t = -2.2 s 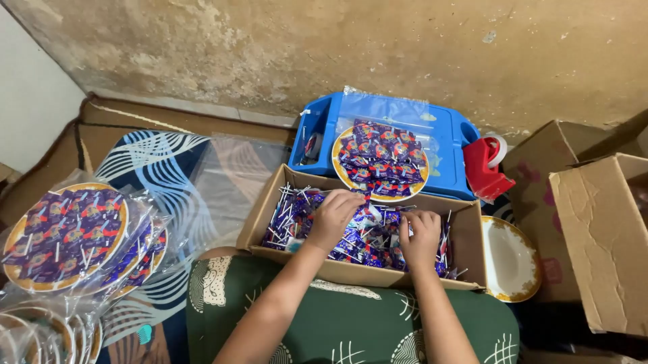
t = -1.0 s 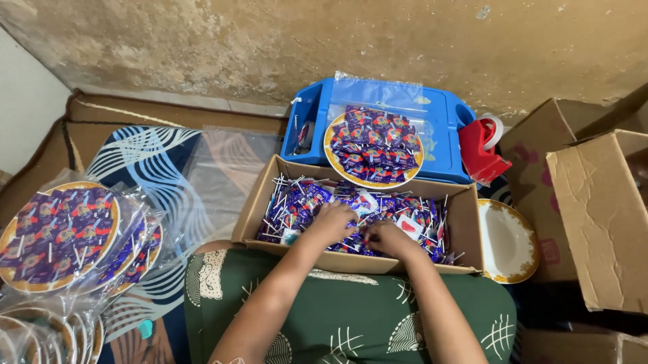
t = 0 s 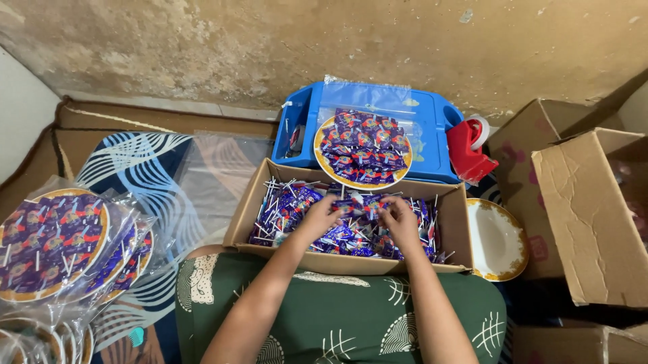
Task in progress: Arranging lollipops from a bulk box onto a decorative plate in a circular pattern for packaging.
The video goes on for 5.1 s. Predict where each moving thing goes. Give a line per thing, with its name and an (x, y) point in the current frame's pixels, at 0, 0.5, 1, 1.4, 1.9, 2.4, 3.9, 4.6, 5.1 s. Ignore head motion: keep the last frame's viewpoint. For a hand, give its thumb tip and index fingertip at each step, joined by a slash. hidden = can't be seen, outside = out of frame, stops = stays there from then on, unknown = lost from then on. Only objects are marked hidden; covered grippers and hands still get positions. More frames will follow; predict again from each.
purple-wrapped lollipop: (375, 207) (364, 204) (378, 188) (367, 173) hidden hidden hidden hidden hidden
purple-wrapped lollipop: (344, 205) (342, 202) (339, 205) (324, 193) (318, 189) (318, 174) hidden hidden hidden
left hand: (342, 212)/(340, 199) (335, 223)/(343, 207) (341, 209)/(342, 207) (327, 191)/(327, 187) (308, 188)/(307, 189) (300, 173)/(310, 173) (338, 234)/(337, 230) (336, 255)/(335, 245) (318, 206)/(320, 188)
right hand: (380, 211)/(382, 202) (372, 215)/(369, 210) (383, 193)/(382, 190) (364, 177)/(363, 176) (394, 207)/(391, 204) (383, 210)/(382, 208) (375, 244)/(373, 239) (376, 225)/(379, 206) (377, 217)/(376, 207)

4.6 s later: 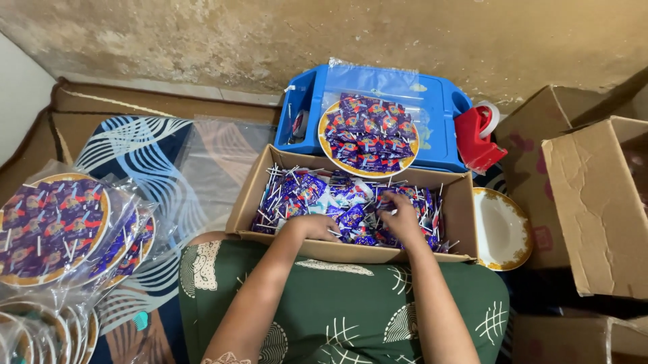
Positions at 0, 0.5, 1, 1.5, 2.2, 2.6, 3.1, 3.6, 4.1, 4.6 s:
purple-wrapped lollipop: (386, 200) (382, 200) (404, 175) (380, 160) hidden hidden hidden hidden hidden hidden
purple-wrapped lollipop: hidden (323, 183) (328, 187) (315, 180) (321, 166) (353, 161) (358, 156) hidden hidden hidden
left hand: (339, 243)/(338, 233) (322, 193)/(324, 175) (324, 194)/(330, 187) (315, 188)/(314, 175) (308, 176)/(315, 168) (346, 167)/(359, 161) (354, 165)/(359, 157) (376, 170)/(375, 140) (403, 183)/(400, 147) (364, 190)/(370, 182)
right hand: (380, 213)/(384, 194) (381, 205)/(380, 195) (408, 181)/(407, 174) (377, 163)/(373, 162) (387, 195)/(385, 193) (384, 196)/(383, 195) (382, 197)/(381, 196) (385, 198)/(383, 192) (384, 198)/(383, 194) (380, 211)/(379, 205)

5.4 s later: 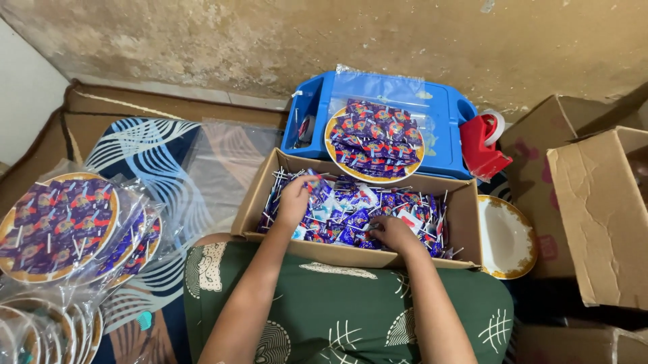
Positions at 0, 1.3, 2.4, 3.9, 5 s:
purple-wrapped lollipop: (316, 184) (354, 152) hidden hidden hidden
purple-wrapped lollipop: hidden hidden hidden (372, 205) (368, 164)
purple-wrapped lollipop: hidden hidden hidden (323, 193) (316, 180)
left hand: (306, 192)/(318, 181) (360, 170)/(358, 149) (339, 243)/(339, 219) (327, 202)/(321, 191) (317, 185)/(312, 183)
right hand: (371, 233)/(370, 224) (370, 232)/(369, 224) (367, 245)/(368, 235) (380, 214)/(376, 206) (358, 171)/(359, 167)

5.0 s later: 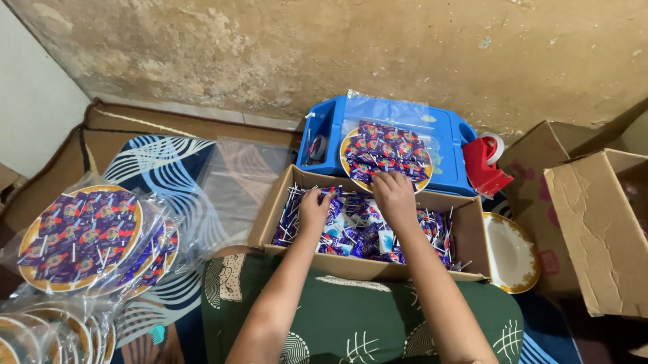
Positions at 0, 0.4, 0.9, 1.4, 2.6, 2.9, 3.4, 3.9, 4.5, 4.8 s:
purple-wrapped lollipop: (327, 192) (327, 190) (309, 176) (358, 173) hidden hidden hidden hidden hidden hidden
blue lollipop in purple wrapper: (386, 241) (386, 241) (386, 241) (386, 241) (386, 241) (386, 241) (386, 242) (390, 235) (396, 232) (384, 218)
left hand: (328, 196)/(323, 195) (320, 197)/(324, 198) (310, 187)/(311, 177) (352, 181)/(361, 177) (342, 203)/(343, 201) (354, 234)/(358, 223) (344, 223)/(350, 224) (340, 207)/(344, 203) (341, 206)/(339, 193) (340, 208)/(337, 203)
right hand: (372, 181)/(372, 177) (401, 219)/(398, 215) (403, 220)/(398, 216) (404, 219)/(399, 215) (399, 231)/(396, 227) (394, 244)/(394, 238) (377, 252)/(377, 238) (395, 228)/(390, 224) (395, 232)/(391, 216) (387, 230)/(389, 215)

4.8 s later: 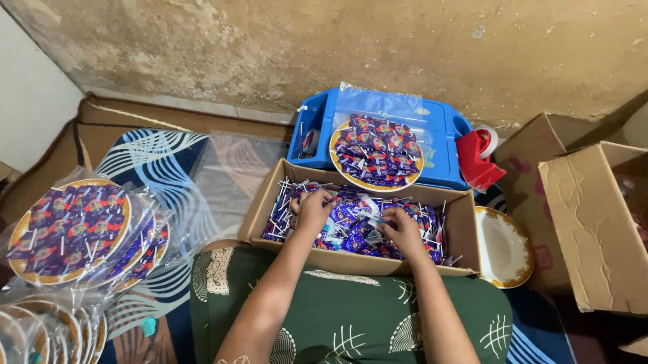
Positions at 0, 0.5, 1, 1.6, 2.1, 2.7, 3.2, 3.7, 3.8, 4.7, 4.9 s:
blue lollipop in purple wrapper: (375, 215) (387, 176) (376, 169) hidden hidden hidden hidden hidden hidden hidden hidden
purple-wrapped lollipop: (331, 200) (331, 199) (334, 198) (351, 201) (410, 168) (413, 167) (406, 168) (404, 166) (403, 167) hidden hidden
left hand: (333, 204)/(330, 199) (333, 203)/(329, 200) (336, 203)/(331, 199) (349, 206)/(349, 194) (344, 202)/(344, 191) (343, 203)/(346, 193) (342, 204)/(346, 194) (342, 205)/(346, 195) (342, 205)/(346, 195) (339, 220)/(342, 215) (339, 220)/(343, 216)
right hand: (379, 227)/(381, 212) (387, 177)/(383, 173) (370, 174)/(367, 173) (359, 206)/(359, 203) (421, 173)/(418, 173) (423, 169)/(422, 168) (410, 178)/(412, 167) (408, 167)/(410, 164) (406, 168)/(407, 163) (406, 232)/(405, 222) (398, 232)/(395, 222)

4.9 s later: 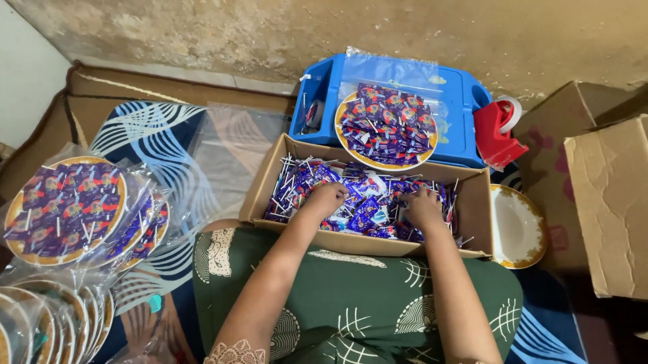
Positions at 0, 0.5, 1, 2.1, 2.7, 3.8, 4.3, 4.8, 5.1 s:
gold-rimmed paper plate: (386, 128) (386, 128) (386, 128) (387, 132) (387, 135) (390, 149) (394, 151) (396, 143) (394, 131)
clear plastic bag: (391, 83) (391, 83) (391, 83) (392, 83) (392, 84) (403, 103) (403, 104) (397, 105) (394, 108)
purple-wrapped lollipop: hidden (400, 196) (399, 165) hidden hidden hidden hidden hidden hidden
left hand: (343, 198)/(347, 194) (344, 199)/(348, 194) (345, 198)/(350, 194) (327, 129)/(320, 116) (325, 128)/(323, 120) (343, 166)/(331, 146) (344, 157)/(343, 152) (345, 163)/(344, 158) (344, 173)/(344, 170)
right hand: (405, 211)/(402, 200) (403, 201)/(404, 197) (405, 170)/(407, 165) (454, 137)/(455, 132) (444, 140)/(444, 138) (412, 188)/(415, 187) (411, 194)/(415, 185) (405, 181)/(417, 166) (399, 166)/(414, 152)

